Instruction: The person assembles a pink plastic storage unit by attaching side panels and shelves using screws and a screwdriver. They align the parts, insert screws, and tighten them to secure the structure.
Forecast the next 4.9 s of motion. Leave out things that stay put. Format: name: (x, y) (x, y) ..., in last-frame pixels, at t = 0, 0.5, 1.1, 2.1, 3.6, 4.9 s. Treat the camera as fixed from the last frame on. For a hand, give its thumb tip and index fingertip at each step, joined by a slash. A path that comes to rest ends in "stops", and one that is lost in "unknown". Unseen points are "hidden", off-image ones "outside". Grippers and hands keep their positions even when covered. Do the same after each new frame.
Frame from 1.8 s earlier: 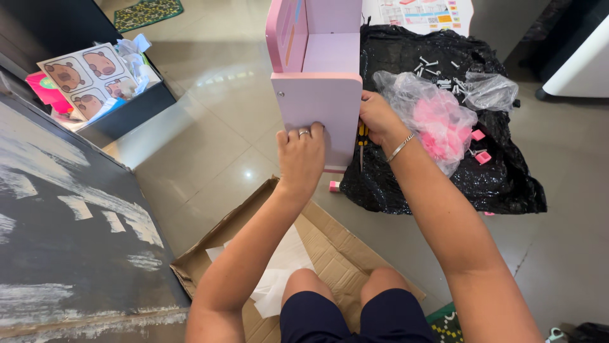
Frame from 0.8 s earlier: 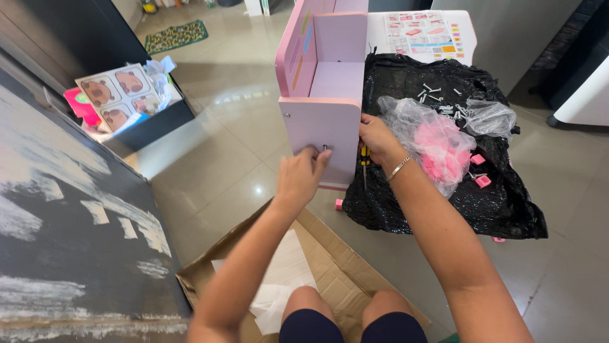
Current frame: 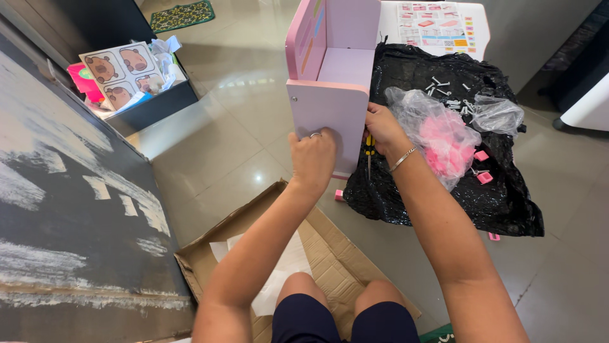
yellow and black screwdriver: (369, 149) (369, 149) (369, 149) hidden (429, 101) (406, 108)
left hand: (325, 141)/(324, 146) (337, 141)/(328, 141) (326, 145)/(327, 144) (312, 128)/(313, 130) (485, 73)/(492, 52) (446, 68)/(445, 51)
right hand: (354, 110)/(351, 113) (358, 111)/(356, 116) (358, 110)/(356, 115) (362, 94)/(339, 86) (427, 70)/(424, 73) (445, 112)/(444, 104)

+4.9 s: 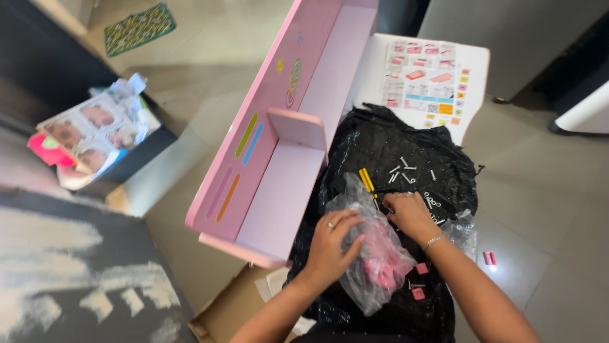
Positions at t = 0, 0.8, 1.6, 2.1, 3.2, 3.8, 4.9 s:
clear plastic bag of pink parts: (373, 252) (352, 250) stops
silver screw: hidden (390, 193) (385, 85) (357, 54) (293, 108) hidden hidden
left hand: (360, 238)/(359, 221) (365, 199)/(360, 184) (393, 124)/(390, 117) (334, 129)/(335, 129) (306, 139)/(294, 149) (293, 149)/(295, 145) (293, 148)/(293, 146)
right hand: (389, 217)/(388, 208) (391, 199)/(388, 193) (387, 98)/(373, 102) (362, 63)/(354, 66) (298, 113)/(294, 114) (302, 121)/(295, 124) (298, 121)/(294, 124)

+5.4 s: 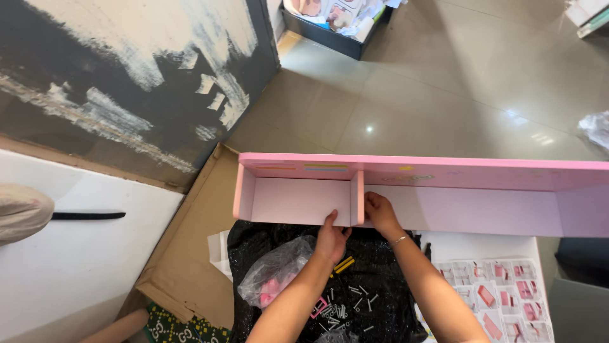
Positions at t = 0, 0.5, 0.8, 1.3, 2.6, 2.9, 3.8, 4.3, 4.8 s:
yellow and black screwdriver: (342, 267) (342, 267) (342, 267) (342, 267) (405, 202) (398, 208) (402, 204) stops
left hand: (334, 212)/(339, 208) (335, 214)/(340, 210) (330, 218)/(336, 216) (335, 269)/(334, 266) (388, 249)/(385, 245) (387, 247)/(385, 244) (405, 248)/(400, 243) stops
right hand: (362, 200)/(358, 203) (364, 203)/(360, 202) (362, 206)/(360, 202) (366, 197)/(366, 211) (431, 209)/(430, 198) (426, 215)/(421, 201) (427, 209)/(425, 197) stops

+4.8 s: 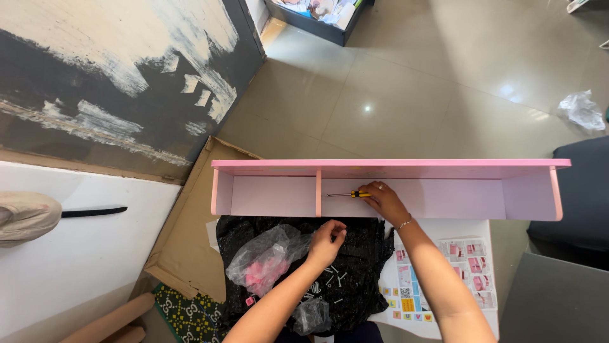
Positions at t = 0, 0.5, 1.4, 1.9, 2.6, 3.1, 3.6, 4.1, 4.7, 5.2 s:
yellow and black screwdriver: (353, 194) (355, 199) (341, 199) (341, 199) (343, 201) (343, 198) (336, 207) (348, 208) (349, 204) (347, 201)
left hand: (344, 232)/(342, 228) (341, 205)/(343, 199) (332, 189)/(335, 195) (331, 201)/(335, 198) (336, 195)/(337, 190) (346, 216)/(343, 209) (344, 213)/(346, 206) (346, 209)/(344, 208) (341, 206)/(341, 205) (345, 204)/(343, 201)
right hand: (364, 200)/(361, 190) (360, 205)/(363, 196) (350, 196)/(349, 192) (348, 205)/(345, 199) (349, 203)/(345, 194) (348, 197)/(348, 197) (349, 201)/(347, 198) (351, 204)/(348, 196) (350, 190)/(351, 194) (349, 199)/(345, 190)

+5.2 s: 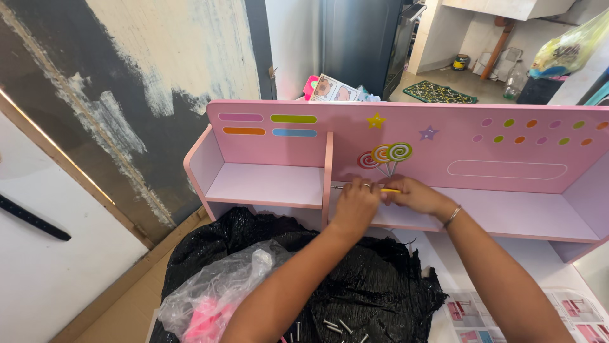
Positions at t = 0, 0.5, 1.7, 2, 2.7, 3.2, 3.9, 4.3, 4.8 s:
yellow and black screwdriver: (379, 190) (378, 190) (377, 192) (380, 191) (381, 189) (379, 195) (368, 191) stops
left hand: (375, 195)/(372, 190) (372, 194)/(370, 182) (371, 195)/(370, 194) (372, 192)/(370, 188) (374, 185)/(373, 182) (369, 193)/(368, 190) (316, 203)/(320, 201) (316, 194)/(329, 192) (313, 194)/(322, 191)
right hand: (380, 198)/(372, 193) (378, 192)/(379, 194) (375, 195)/(382, 204) (384, 201)/(388, 183) (385, 196)/(380, 179) (376, 191)/(377, 198) (374, 200)/(367, 183) (374, 198)/(376, 183) (372, 195)/(376, 183)

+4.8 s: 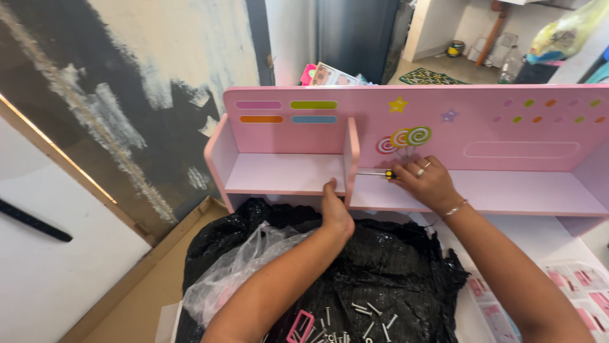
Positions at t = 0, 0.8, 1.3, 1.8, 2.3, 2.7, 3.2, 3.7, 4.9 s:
yellow and black screwdriver: (387, 174) (380, 175) (381, 172) (384, 171) (384, 175) (385, 173) (383, 175) (377, 178) (373, 174)
right hand: (393, 180)/(398, 168) (384, 181)/(388, 186) (384, 180)/(387, 174) (386, 180)/(388, 168) (388, 181)/(392, 168) (390, 178)/(390, 165) (383, 186)/(384, 176) (380, 181)/(390, 191) (376, 177)/(392, 185)

